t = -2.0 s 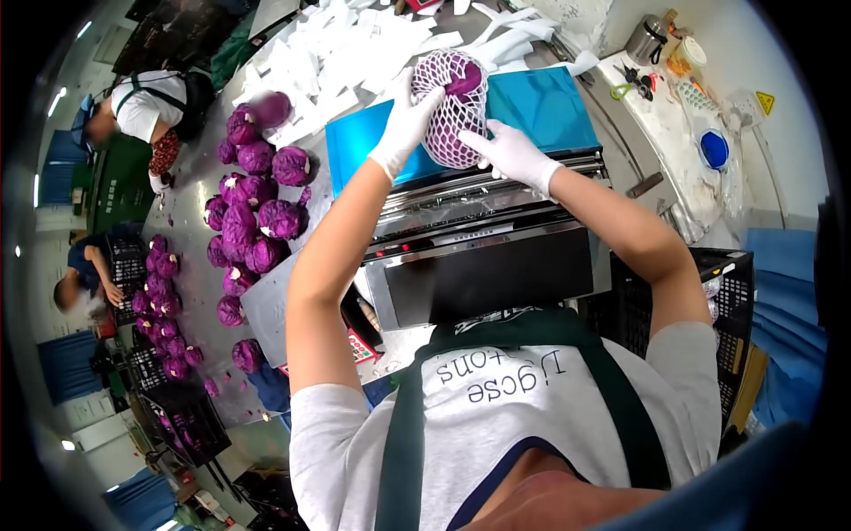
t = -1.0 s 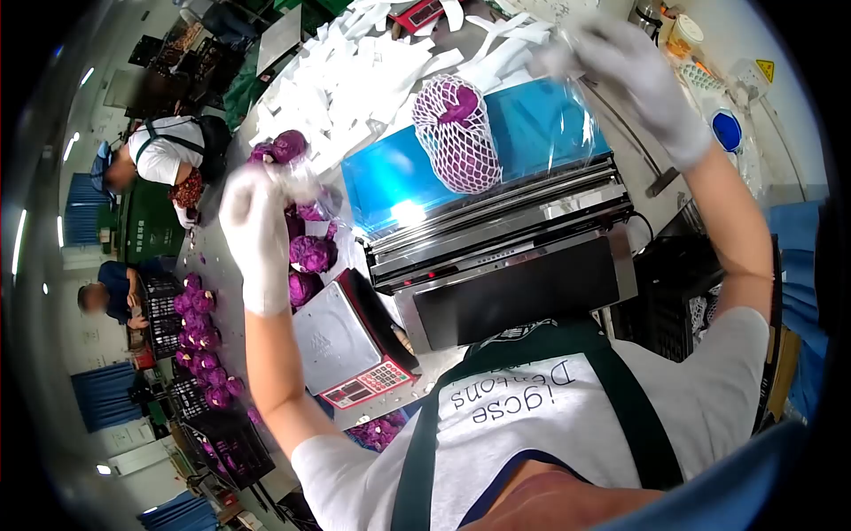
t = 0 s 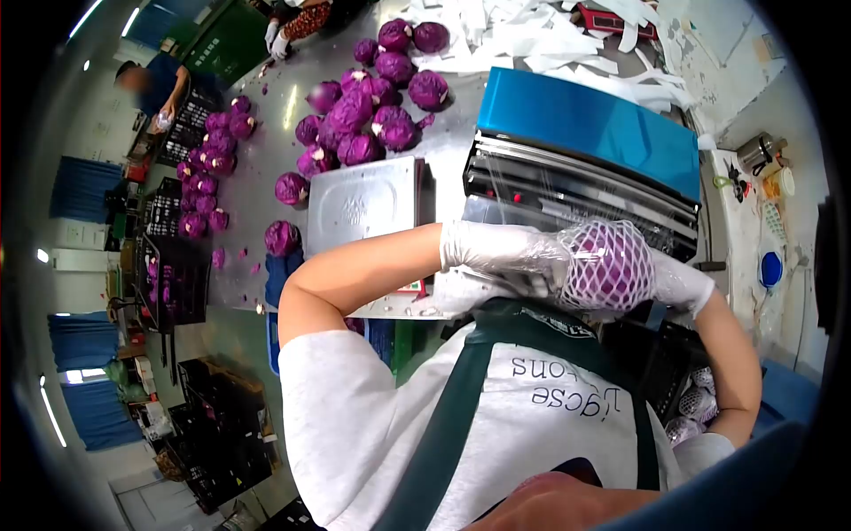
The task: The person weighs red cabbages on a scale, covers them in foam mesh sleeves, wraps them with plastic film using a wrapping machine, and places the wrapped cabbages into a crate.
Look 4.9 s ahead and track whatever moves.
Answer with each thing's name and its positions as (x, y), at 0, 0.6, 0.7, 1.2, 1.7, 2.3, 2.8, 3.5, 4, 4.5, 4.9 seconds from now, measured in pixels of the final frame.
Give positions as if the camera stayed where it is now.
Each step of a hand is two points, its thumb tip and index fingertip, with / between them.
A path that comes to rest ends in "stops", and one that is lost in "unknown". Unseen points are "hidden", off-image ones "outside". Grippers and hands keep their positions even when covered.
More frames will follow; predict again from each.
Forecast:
red cabbage in foam mesh: (605, 265) (544, 303) (540, 305) (528, 318) (564, 332) (526, 385) (570, 427) (647, 491) hidden hidden hidden
sheet of clear plastic film: (585, 252) (539, 295) (542, 299) (538, 321) (589, 339) (524, 371) (569, 424) (647, 491) hidden hidden hidden
left hand: (562, 251)/(564, 276) (472, 295)/(493, 307) (466, 278)/(487, 287) (466, 288)/(473, 296) (558, 327)/(560, 329) (520, 384)/(528, 378) (589, 399)/(611, 384) (626, 411)/(632, 398) (431, 288)/(439, 269) (345, 114)/(317, 101) (351, 112)/(345, 92)
right hand: (617, 284)/(600, 242) (611, 336)/(589, 336) (616, 328)/(600, 327) (614, 344)/(607, 350) (679, 361)/(663, 361) (556, 318)/(556, 317) (593, 417)/(577, 391) (654, 495)/(653, 493) (711, 378)/(722, 369) (513, 140)/(503, 126) (530, 59)/(533, 47)

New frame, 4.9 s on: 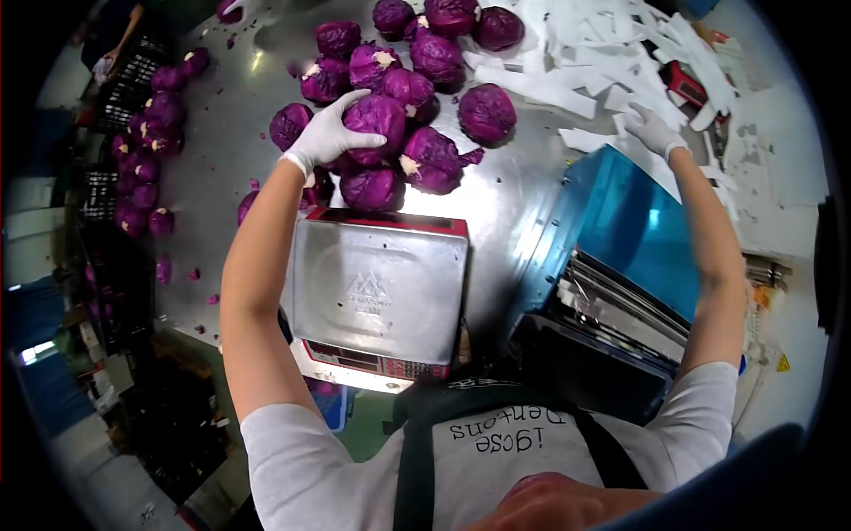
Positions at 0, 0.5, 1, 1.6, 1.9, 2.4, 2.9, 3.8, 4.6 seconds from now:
large red cabbage: (374, 129) (340, 196) (335, 285) (382, 318) (388, 318) (341, 315) (360, 308) (362, 297) (366, 311)
curved knife with wooden handle: (464, 339) (464, 339) (464, 339) (464, 339) (464, 339) (464, 339) (470, 290) (455, 321) (362, 340)
white foam mesh sleeve: hidden hidden (633, 77) (374, 284) (484, 215) (508, 262) stops
left hand: (381, 142)/(367, 94) (347, 232)/(311, 159) (321, 316)/(302, 269) (375, 357)/(350, 315) (402, 373)/(350, 338) (346, 373)/(309, 324) (349, 352)/(320, 315) (370, 350)/(324, 308) (370, 357)/(329, 317)
right hand: (627, 127)/(630, 108) (627, 156)/(630, 156) (633, 99)/(631, 88) (393, 308)/(390, 288) (468, 256)/(497, 220) (460, 362)/(464, 335) (462, 315)/(476, 297) (496, 375)/(472, 347) (384, 375)/(381, 348)

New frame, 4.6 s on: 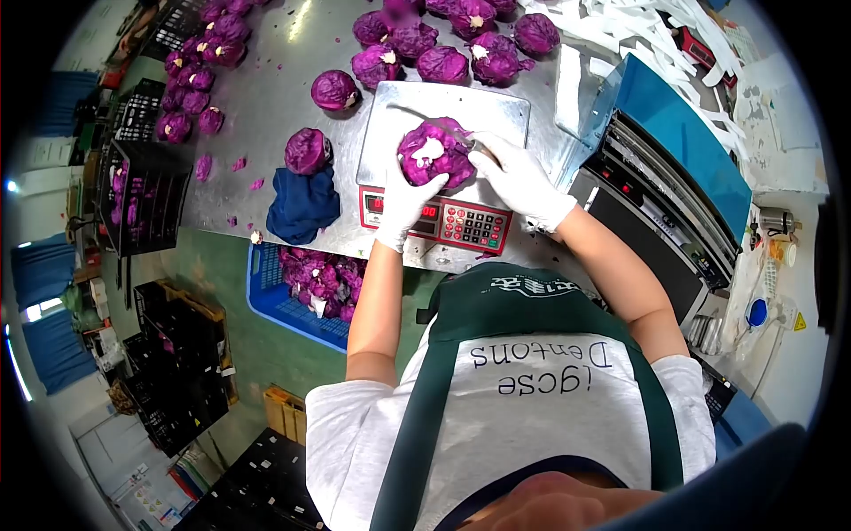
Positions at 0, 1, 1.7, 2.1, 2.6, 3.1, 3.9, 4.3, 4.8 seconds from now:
large red cabbage: (436, 157) (435, 153) (447, 160) (441, 187) (447, 203) (437, 205) (412, 183) (408, 184) (406, 188)
curved knife with wooden handle: (452, 133) (433, 134) (449, 88) (528, 66) (460, 149) (456, 167) (458, 149) (451, 160) (428, 153)
torn red cabbage leaf: hidden hidden hidden (501, 101) (280, 240) hidden hidden hidden hidden
left hand: (446, 177)/(408, 141) (447, 175)/(412, 140) (461, 186)/(418, 146) (442, 217)/(407, 182) (454, 229)/(416, 193) (436, 231)/(400, 186) (428, 210)/(364, 189) (435, 211)/(357, 188) (410, 212)/(362, 182)
right hand: (474, 156)/(470, 139) (455, 152)/(443, 125) (461, 114)/(466, 105) (514, 87)/(513, 93) (459, 176)/(463, 163) (472, 206)/(468, 186) (451, 210)/(460, 181) (448, 223)/(454, 197) (441, 204)/(450, 179)

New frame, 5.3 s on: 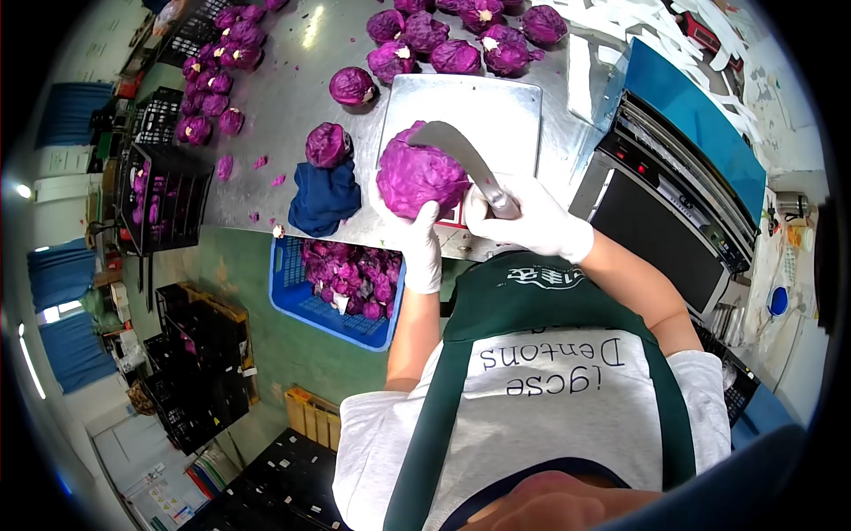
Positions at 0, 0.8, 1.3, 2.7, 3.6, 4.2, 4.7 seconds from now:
large red cabbage: (422, 174) (442, 220) (420, 222) (446, 126) stops
curved knife with wooden handle: (472, 162) (397, 107) (512, 92) (550, 135) stops
white foam mesh sleeve: (578, 77) (578, 77) (578, 77) (582, 74) (673, 179) (582, 244) (465, 266)
left hand: (435, 202)/(378, 173) (409, 221)/(440, 190) (410, 229)/(448, 198) (439, 136)/(405, 130) (449, 170)/(442, 149) (513, 183)/(512, 168) (498, 182)/(496, 161)
right hand: (474, 219)/(472, 207) (431, 153)/(427, 109) (509, 127)/(509, 107) (570, 113)/(571, 108) (590, 64)/(574, 56) (516, 171)/(518, 158) (531, 183)/(507, 187)

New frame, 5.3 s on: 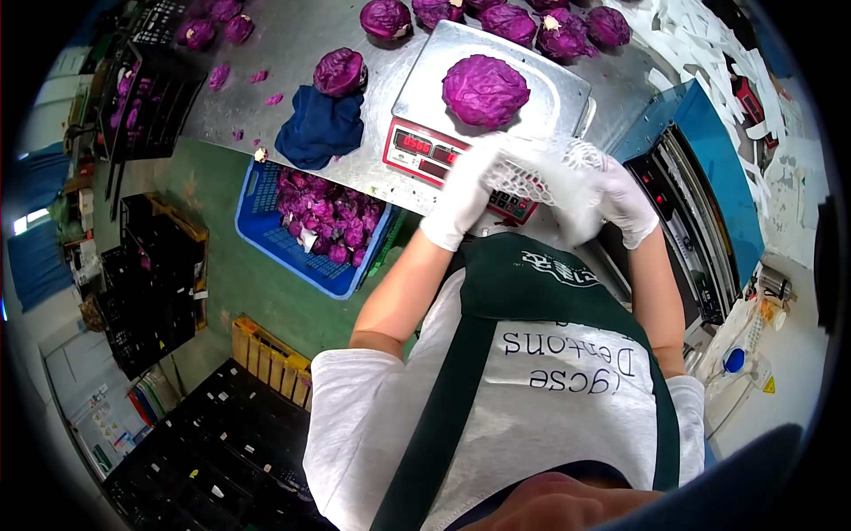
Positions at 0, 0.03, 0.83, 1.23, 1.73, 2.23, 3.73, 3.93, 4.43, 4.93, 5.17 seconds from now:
large red cabbage: (485, 90) (485, 90) (542, 211) (602, 236) (720, 269) (760, 250) (784, 227) (746, 201) (744, 250) (663, 291) (666, 294)
white foam mesh sleeve: (545, 179) (532, 170) (539, 192) (602, 231) (722, 263) (765, 245) (787, 223) (747, 200) (745, 251) (666, 290) (669, 293)
sheet of clear plastic film: hidden hidden hidden hidden hidden hidden (780, 230) (742, 205) (746, 249) (673, 283) (676, 291)
left hand: (502, 152)/(519, 141) (487, 143)/(507, 132) (486, 142)/(533, 155) (605, 172)/(622, 170) (708, 204)/(713, 214) (767, 206)/(768, 226) (786, 180)/(791, 176) (735, 185)/(758, 170) (737, 247)/(738, 221) (650, 263)/(635, 287) (644, 269)/(632, 274)
right hand: (580, 158)/(566, 149) (572, 160)/(563, 149) (591, 167)/(571, 161) (620, 224)/(601, 199) (734, 293)/(741, 262) (772, 269)/(774, 260) (798, 269)/(803, 255) (750, 226)/(765, 202) (748, 291)/(743, 261) (688, 325)/(672, 319) (680, 346)/(674, 346)

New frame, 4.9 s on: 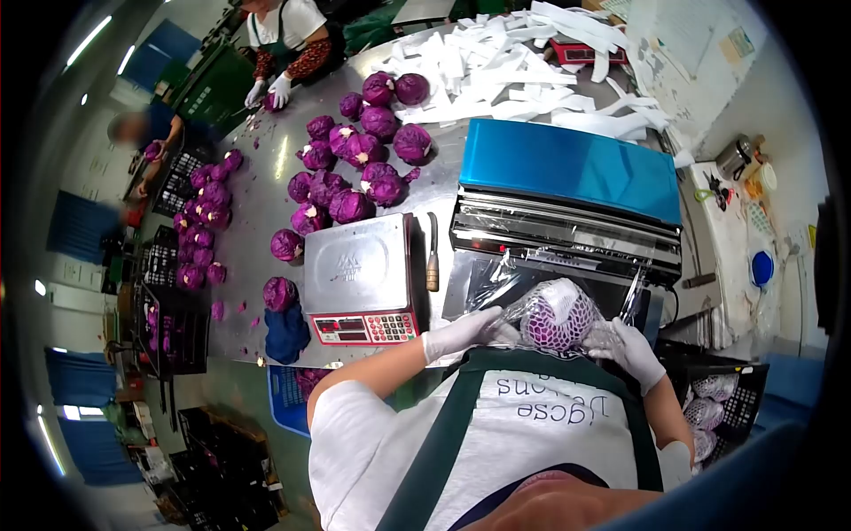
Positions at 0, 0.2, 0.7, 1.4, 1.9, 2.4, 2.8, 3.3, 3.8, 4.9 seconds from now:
large red cabbage: (556, 316) (555, 317) (535, 341) (521, 383) (567, 421) (671, 489) (667, 495) hidden hidden hidden
red cabbage: (364, 150) (364, 150) (364, 150) (364, 150) (364, 150) (364, 150) (364, 150) (364, 150) (364, 151) (321, 258)
white foam mesh sleeve: (556, 313) (555, 315) (535, 341) (521, 383) (568, 422) (672, 489) (667, 495) hidden hidden hidden
sheet of clear plastic film: (556, 303) (557, 309) (540, 337) (522, 380) (570, 424) (673, 489) (667, 495) hidden hidden hidden
left hand: (504, 309)/(518, 335) (493, 320)/(495, 329) (474, 322)/(474, 341) (530, 357)/(536, 349) (590, 381)/(590, 405) (652, 434)/(650, 431) (570, 378)/(578, 370) (349, 210)/(343, 200) (361, 142)/(352, 153) (326, 262)/(294, 249)
right hand: (611, 321)/(591, 330) (616, 346)/(611, 350) (592, 350)/(587, 361) (525, 366)/(514, 353) (603, 429)/(611, 400) (681, 477)/(684, 471) (673, 459)/(669, 461) (649, 324)/(655, 311) (471, 106)/(471, 105) (561, 22)/(543, 13)

